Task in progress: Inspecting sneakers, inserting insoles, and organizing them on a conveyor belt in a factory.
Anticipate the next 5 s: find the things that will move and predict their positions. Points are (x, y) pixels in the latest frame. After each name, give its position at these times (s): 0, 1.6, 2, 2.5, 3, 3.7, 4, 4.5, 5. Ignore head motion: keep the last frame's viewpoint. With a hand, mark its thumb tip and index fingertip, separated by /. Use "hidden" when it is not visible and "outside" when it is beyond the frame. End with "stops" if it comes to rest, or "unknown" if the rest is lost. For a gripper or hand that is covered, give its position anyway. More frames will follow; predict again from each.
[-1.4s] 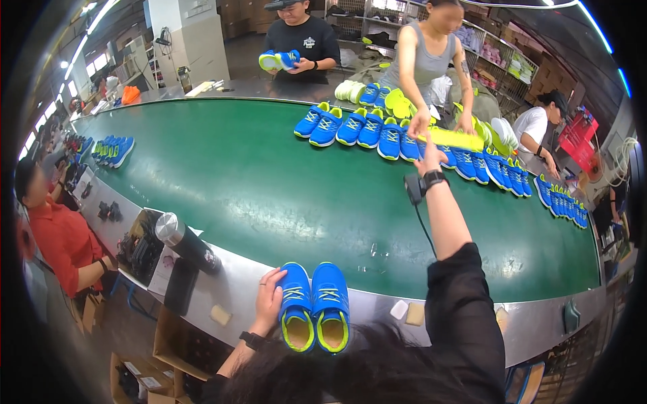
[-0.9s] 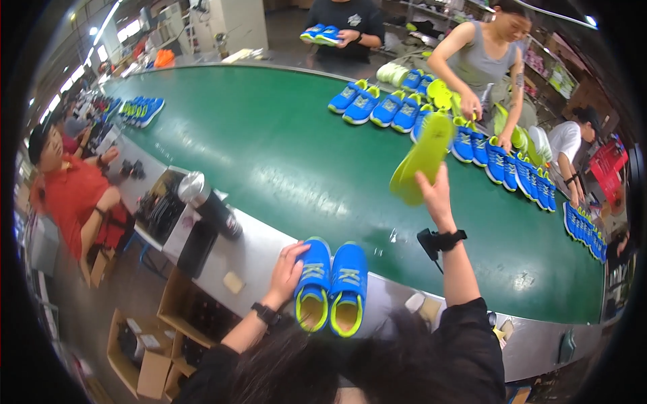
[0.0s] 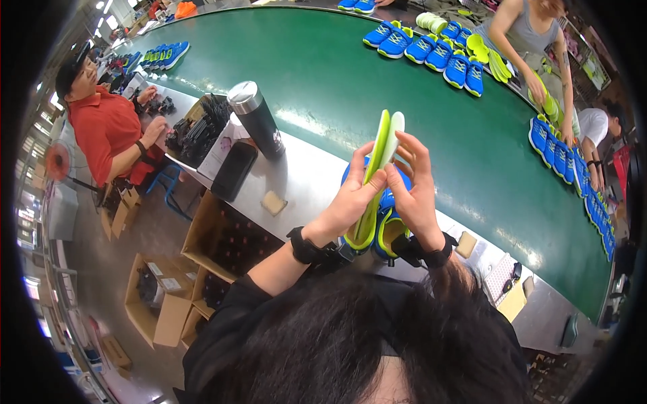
blue sneaker with lime lining: (390, 217) (408, 203) (408, 203) (407, 204) (407, 206) (423, 228) (407, 215) stops
lime insole with white underside: (392, 151) (436, 239) (437, 250) (440, 255) (434, 250) stops
lime insole with white underside: (377, 157) (392, 213) (393, 214) (394, 217) (393, 218) (396, 164) (415, 187) (387, 244) (386, 241)
left hand: (385, 169)/(379, 143) (430, 232)/(429, 225) (428, 233)/(428, 227) (430, 233)/(432, 227) (432, 234)/(430, 228) (392, 179)/(398, 129) (377, 218)/(397, 201) (367, 207)/(368, 205) (374, 207)/(372, 204)
right hand: (388, 168)/(399, 133) (422, 253)/(431, 247) (436, 273)/(445, 268) (442, 280)/(452, 275) (431, 258)/(435, 255) (425, 240)/(436, 235) (401, 224)/(424, 216) (402, 273)/(402, 263) (396, 262)/(400, 257)

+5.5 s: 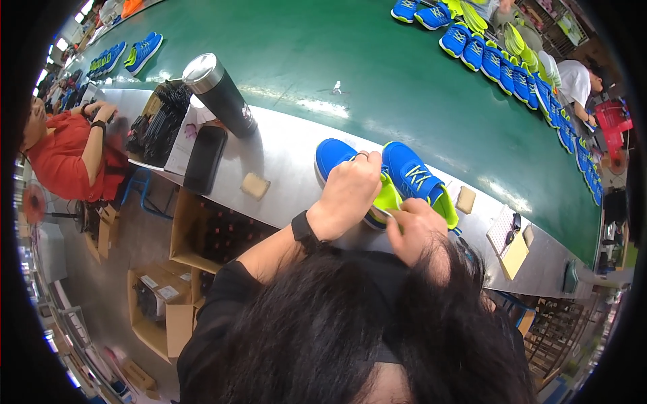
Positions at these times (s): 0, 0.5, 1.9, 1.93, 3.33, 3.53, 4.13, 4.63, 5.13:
blue sneaker with lime lining: (338, 164) (334, 162) (331, 157) (331, 156) (342, 174) (345, 163) (346, 179) (362, 176) (362, 163)
blue sneaker with lime lining: (417, 182) (417, 182) (417, 182) (417, 182) (402, 167) (414, 159) (419, 178) (410, 183) (412, 156)
lime insole with white underside: (444, 210) hidden hidden hidden hidden (432, 202) (421, 208) (412, 214) hidden
lime insole with white underside: (387, 200) (391, 203) hidden hidden hidden (340, 215) (356, 208) (368, 202) (369, 177)
left hand: (374, 175)/(370, 169) (373, 173)/(368, 164) (370, 166)/(366, 161) (370, 165)/(366, 161) (345, 210)/(352, 189) (339, 213)/(338, 178) (326, 219)/(330, 180) (348, 218)/(345, 188) (330, 201)/(332, 189)
right hand: (391, 219)/(395, 218) (389, 229)/(405, 200) (377, 195)/(379, 195) (377, 195)/(380, 195) (418, 204)/(405, 179) (430, 207)/(425, 171) (432, 218)/(439, 187) (427, 225)/(431, 196) (374, 216)/(381, 189)

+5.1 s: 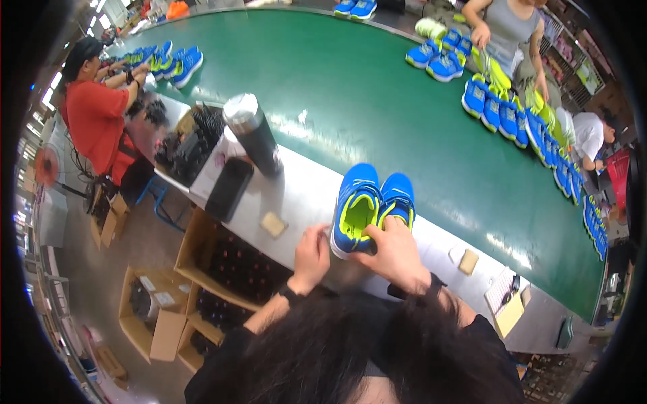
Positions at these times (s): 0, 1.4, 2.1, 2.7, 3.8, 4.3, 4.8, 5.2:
blue sneaker with lime lining: (356, 207) (283, 74) stops
blue sneaker with lime lining: (397, 204) (314, 87) stops
blue sneaker with lime lining: (447, 66) (447, 66) (447, 66) (447, 66) (447, 66) (437, 58) (420, 79) (442, 152)
blue sneaker with lime lining: (425, 53) (425, 53) (425, 53) (425, 53) (425, 53) (414, 55) (414, 106) (470, 180)
left hand: (322, 237)/(326, 227) (335, 246)/(333, 242) (346, 241)/(344, 243) (443, 173)/(446, 176) (461, 201)/(461, 195) (467, 208)/(461, 210) (477, 212)/(473, 213) (488, 184)/(490, 181)
right hand: (357, 253)/(367, 231) (418, 91)/(419, 85) (438, 143)/(443, 134) (450, 150)/(455, 142) (409, 71)/(414, 62) (419, 67)/(428, 67) (439, 118)/(435, 107) (495, 203)/(489, 200)

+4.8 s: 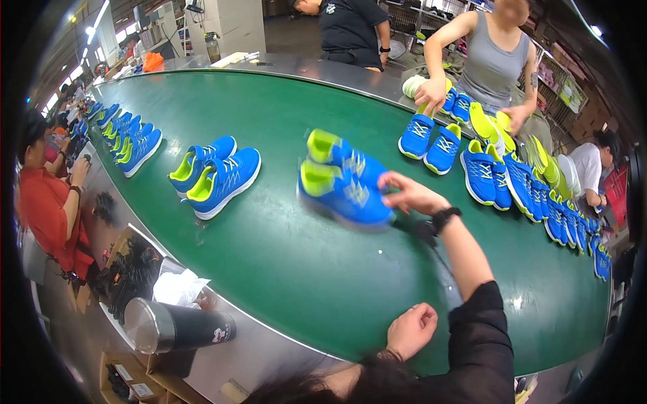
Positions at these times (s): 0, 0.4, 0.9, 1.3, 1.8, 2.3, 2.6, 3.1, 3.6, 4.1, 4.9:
blue sneaker with lime lining: (349, 162) (372, 272) (365, 283) (386, 381) outside outside outside outside outside outside outside
blue sneaker with lime lining: (346, 197) (415, 303) (414, 311) (453, 390) outside outside outside outside outside outside outside
left hand: (435, 319)/(431, 318) (442, 305)/(445, 300) (338, 296)/(344, 286) outside/(365, 389) outside outside outside outside outside outside outside
right hand: (387, 202)/(384, 186) (460, 305)/(456, 296) (414, 314)/(409, 306) (447, 394)/(441, 371) outside outside/(457, 396) outside/(448, 398) outside/(447, 401) outside outside outside

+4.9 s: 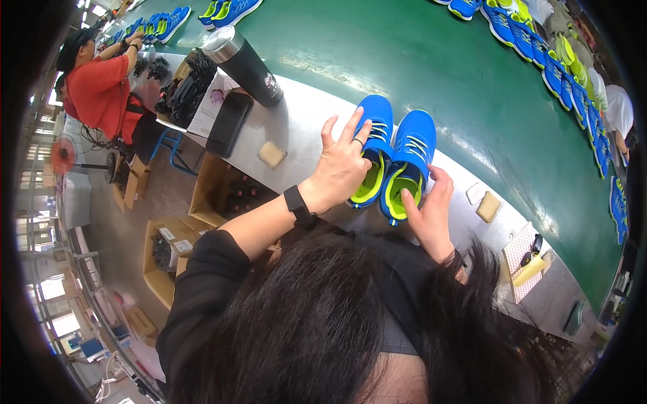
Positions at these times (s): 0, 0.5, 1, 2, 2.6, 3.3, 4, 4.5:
blue sneaker with lime lining: (372, 149) (371, 151) (298, 20) stops
blue sneaker with lime lining: (409, 164) (409, 165) (412, 166) (329, 26) stops
blue sneaker with lime lining: outside outside outside outside outside outside (473, 83) (456, 105)
blue sneaker with lime lining: outside outside outside outside outside outside (483, 129) (483, 129)
left hand: (362, 170)/(358, 168) (360, 167)/(358, 169) (317, 174)/(310, 152) (389, 65)/(391, 52) (446, 115)/(452, 119) (450, 134)/(452, 134) (466, 114)/(456, 104) (461, 145)/(463, 141)
right hand: (406, 193)/(431, 166) (407, 196)/(431, 168) (409, 193)/(435, 169) (426, 155)/(421, 147) (411, 2)/outside outside (507, 171)/(504, 160) (497, 190)/(495, 177)

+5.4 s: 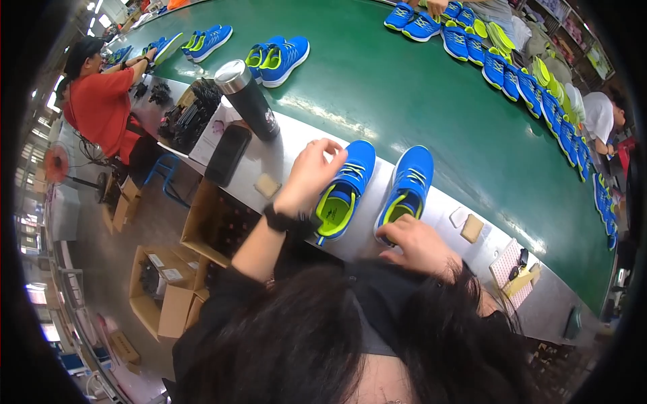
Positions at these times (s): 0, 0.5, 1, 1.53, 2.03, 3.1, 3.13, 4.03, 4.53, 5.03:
blue sneaker with lime lining: (344, 190) (353, 195) (370, 226) stops
blue sneaker with lime lining: (406, 192) (406, 197) (418, 227) (424, 241) (429, 244) (416, 260) stops
small white cleaning pad: (459, 216) (459, 216) hidden hidden hidden (461, 229) (460, 232) (452, 255) (456, 253) (447, 258)
left hand: (342, 153)/(337, 148) (380, 156)/(374, 146) (394, 182)/(389, 159) (416, 202)/(424, 197) (418, 190)/(415, 192) (429, 265)/(444, 235) (430, 266)/(442, 235) (431, 264)/(433, 242) stops
right hand: (389, 245)/(390, 233) (428, 173)/(440, 170) (440, 209)/(436, 176) (443, 228)/(441, 189) (449, 232)/(447, 192) (462, 233)/(464, 222) (462, 234)/(463, 224) (455, 253)/(456, 251) stops

